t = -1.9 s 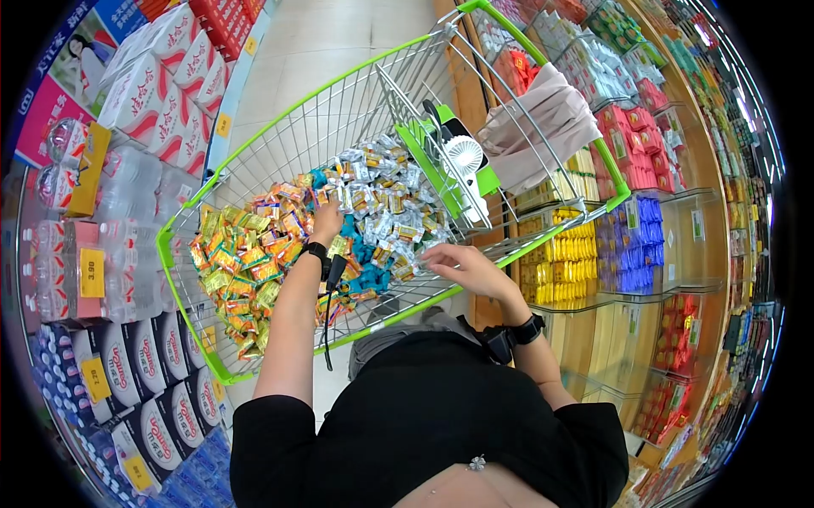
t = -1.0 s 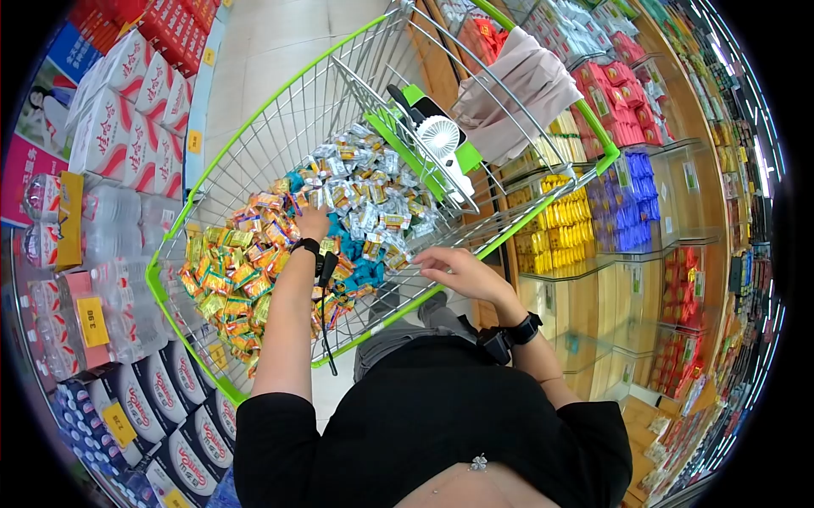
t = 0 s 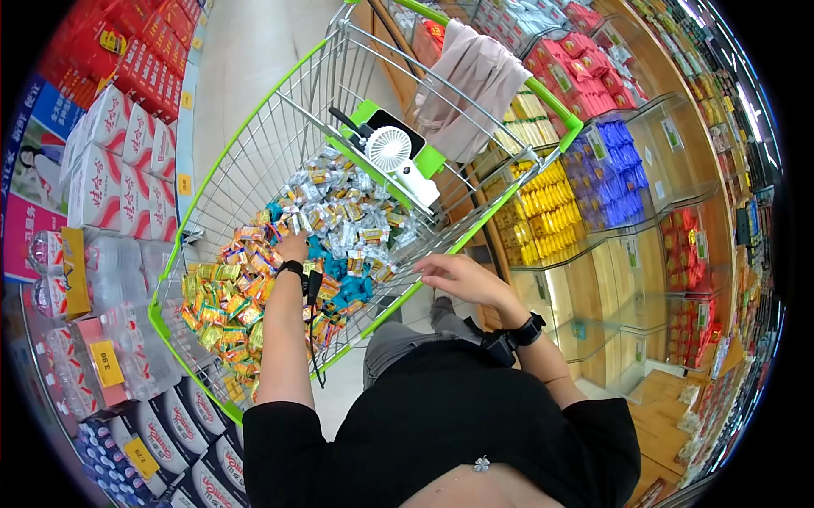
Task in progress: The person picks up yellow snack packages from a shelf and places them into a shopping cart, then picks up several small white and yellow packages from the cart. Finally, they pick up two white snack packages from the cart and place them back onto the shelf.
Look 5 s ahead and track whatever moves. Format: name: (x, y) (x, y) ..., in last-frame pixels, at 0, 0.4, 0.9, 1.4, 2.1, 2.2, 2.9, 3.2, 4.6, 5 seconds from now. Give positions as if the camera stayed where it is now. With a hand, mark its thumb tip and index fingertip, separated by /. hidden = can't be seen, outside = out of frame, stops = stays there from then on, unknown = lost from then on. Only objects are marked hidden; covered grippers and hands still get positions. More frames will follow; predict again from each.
white and yellow snack packet: hidden (291, 213) (324, 223) (443, 260) (500, 220) (499, 217) (505, 202) (507, 197) (492, 193) (490, 195)
left hand: (301, 240)/(302, 233) (303, 224)/(298, 221) (313, 226)/(311, 218) (428, 288)/(429, 255) (428, 283)/(417, 270) (425, 281)/(414, 272) (424, 283)/(413, 277) (418, 286)/(409, 281) (398, 302)/(389, 297) (396, 296)/(384, 287)
right hand: (427, 276)/(421, 267) (437, 272)/(430, 264) (432, 269)/(419, 253) (437, 275)/(437, 240) (509, 233)/(507, 189) (509, 228)/(508, 186) (510, 213)/(516, 179) (514, 208)/(519, 174) (495, 198)/(502, 168) (493, 200)/(501, 170)

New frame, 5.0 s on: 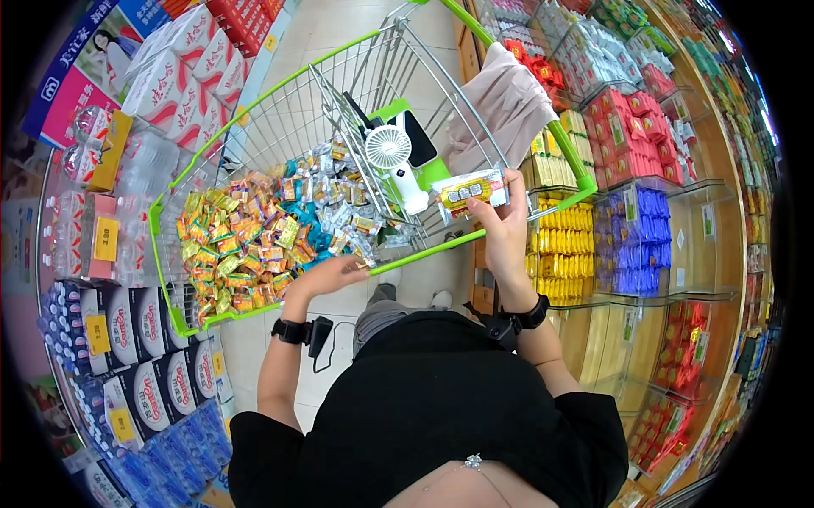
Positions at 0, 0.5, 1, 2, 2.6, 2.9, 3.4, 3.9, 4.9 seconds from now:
white and yellow snack packet: (469, 193) (484, 192) (483, 187) (477, 197) (508, 203) (531, 210) (538, 213) (535, 214) (516, 193)
white and yellow snack packet: hidden hidden hidden hidden (261, 127) (275, 107) (430, 160) (442, 184) (478, 201)
left hand: (366, 271)/(361, 260) (323, 193)/(316, 189) (317, 199)/(314, 188) (312, 191)/(309, 190) (267, 135)/(259, 132) (285, 116)/(260, 108) (428, 188)/(447, 191) (448, 213)/(475, 229) (501, 230)/(514, 227)
right hand: (469, 197)/(489, 173) (484, 195)/(505, 174) (483, 189)/(505, 172) (477, 199)/(500, 186) (507, 208)/(527, 192) (530, 216)/(551, 199) (537, 220)/(559, 202) (535, 219)/(558, 199) (540, 206)/(525, 174)

